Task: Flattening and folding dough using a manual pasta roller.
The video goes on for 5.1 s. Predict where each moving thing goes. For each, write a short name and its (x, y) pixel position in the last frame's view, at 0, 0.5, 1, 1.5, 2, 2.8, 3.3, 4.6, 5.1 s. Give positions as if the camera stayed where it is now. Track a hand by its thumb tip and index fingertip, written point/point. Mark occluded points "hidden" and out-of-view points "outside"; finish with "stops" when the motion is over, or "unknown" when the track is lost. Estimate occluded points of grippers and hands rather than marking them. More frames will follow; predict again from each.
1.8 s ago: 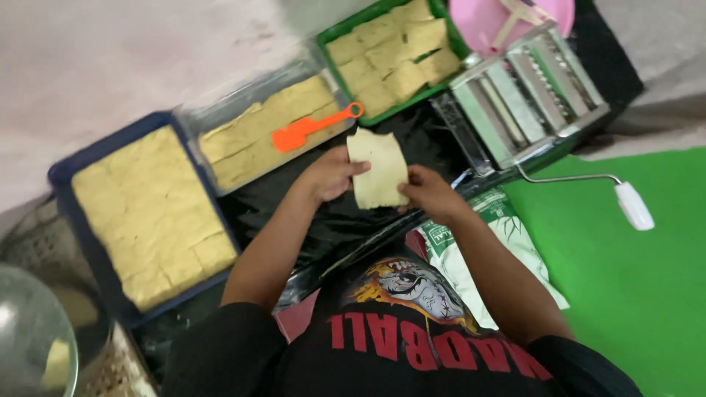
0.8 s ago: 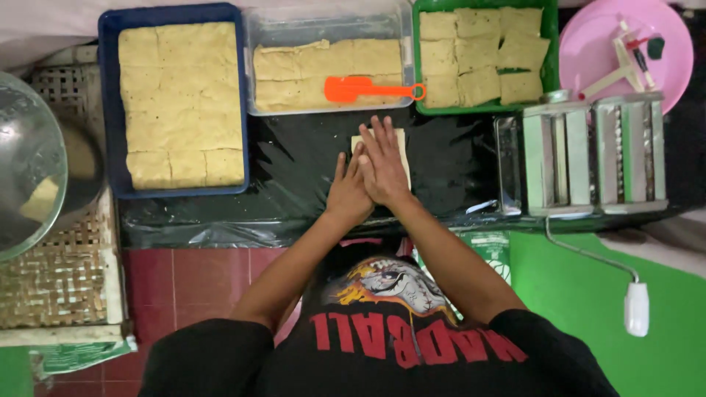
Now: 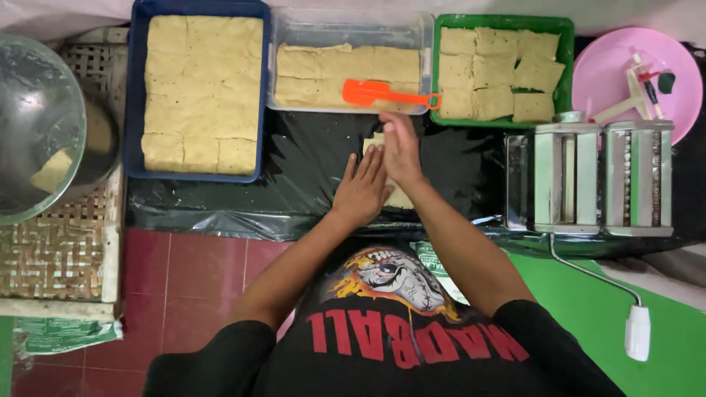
pale dough sheet: (386, 171) (391, 174) (386, 178) (400, 172) (405, 163) (403, 165) (408, 170) (395, 178) (386, 171)
left hand: (390, 189)/(385, 158) (389, 188)/(384, 156) (352, 185)/(353, 163) (350, 192)/(352, 172) (350, 200)/(352, 179) (349, 198)/(355, 179) (352, 197)/(359, 180) (374, 217)/(384, 196) (388, 185)/(393, 155)
right hand: (391, 125)/(384, 115) (398, 120)/(391, 119) (400, 137)/(383, 128) (376, 148)/(368, 129) (379, 115)/(361, 108) (383, 145)/(362, 137) (399, 142)/(376, 131) (370, 140)/(365, 131) (404, 148)/(403, 131)

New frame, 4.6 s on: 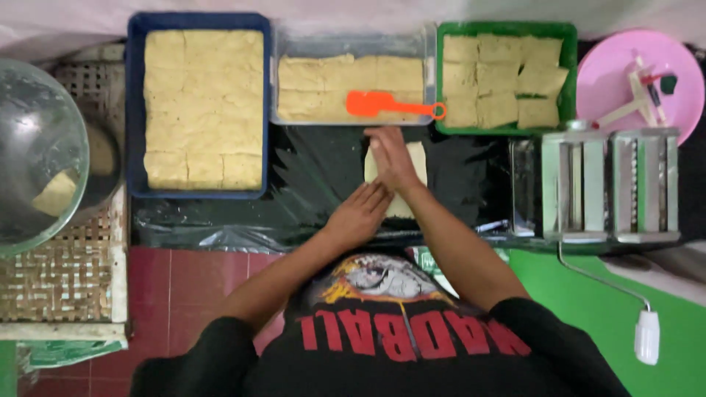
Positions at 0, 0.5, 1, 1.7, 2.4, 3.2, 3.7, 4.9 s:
pale dough sheet: (399, 180) (391, 173) (401, 181) (395, 186) (393, 186) (519, 210) (609, 220) (591, 209)
pasta roller crank with white handle: (648, 329) (648, 329) (648, 329) (648, 329) (648, 329) (648, 329) (635, 354) (525, 291)
left hand: (379, 219)/(389, 198) (392, 187)/(396, 157) (395, 193)/(396, 161) (388, 180)/(398, 152) (365, 156)/(370, 140) (524, 214)/(552, 220) (633, 217)/(666, 232) (627, 204)/(658, 221)
right hand: (374, 143)/(368, 135) (407, 150)/(405, 134) (419, 153)/(411, 140) (418, 172)/(420, 163) (405, 165)/(415, 157) (568, 277)/(598, 266) (619, 344)/(640, 351) (529, 285)/(528, 290)

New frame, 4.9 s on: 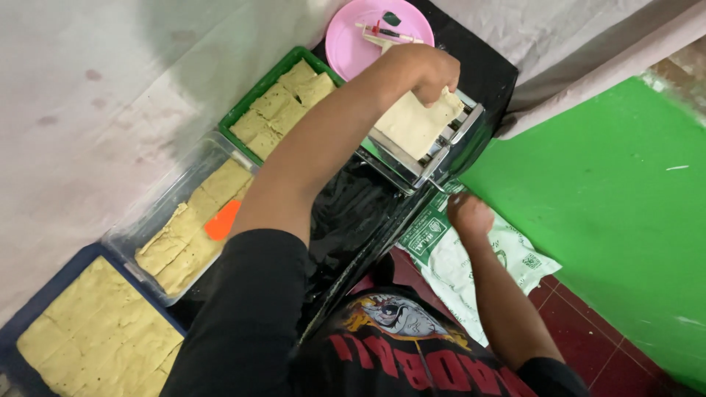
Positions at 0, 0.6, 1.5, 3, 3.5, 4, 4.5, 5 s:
pale dough sheet: (417, 120) (420, 111) (418, 116) (356, 169) (353, 181) (353, 183) (347, 202) (328, 203)
pasta roller crank with white handle: (458, 201) (443, 257) (463, 202) (436, 241) (515, 160) (437, 234) (498, 230) (470, 192)
left hand: (422, 101)/(449, 89) (341, 153)/(358, 155) (341, 158)/(369, 147) (298, 190)/(328, 177) (290, 202)/(323, 189) (291, 205)/(316, 196) (289, 222)/(292, 213) (347, 158)/(372, 150)
right hand: (454, 195)/(460, 198) (429, 253)/(444, 261) (460, 196)/(464, 201) (423, 243)/(438, 245) (503, 152)/(518, 158) (428, 233)/(437, 233) (480, 221)/(503, 225) (462, 187)/(470, 187)

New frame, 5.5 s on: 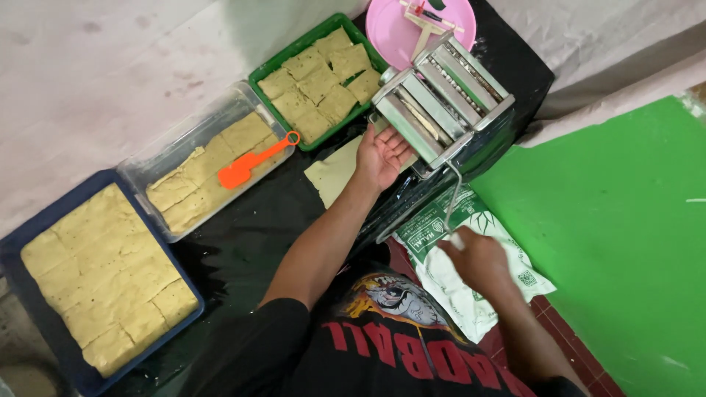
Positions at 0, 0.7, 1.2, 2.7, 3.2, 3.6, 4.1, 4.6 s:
pale dough sheet: (342, 171) (337, 176) (334, 174) (230, 253) (231, 258) (235, 256) (296, 224) (296, 221)
pasta roller crank with white handle: (455, 239) (467, 193) (517, 180) (497, 168) stops
left hand: (369, 125)/(402, 123) (366, 118)/(401, 108) (370, 116)/(398, 110) (153, 311)/(150, 290) (158, 312)/(158, 294) (159, 304)/(160, 285) (223, 271)/(228, 263) (228, 273)/(214, 263)
right hand: (438, 244)/(457, 242) (457, 190)/(470, 185) (500, 186)/(513, 180) (290, 190)/(284, 173) (280, 190)/(282, 184) (284, 181)/(286, 176) (335, 149)/(337, 144) (347, 170)/(353, 161)

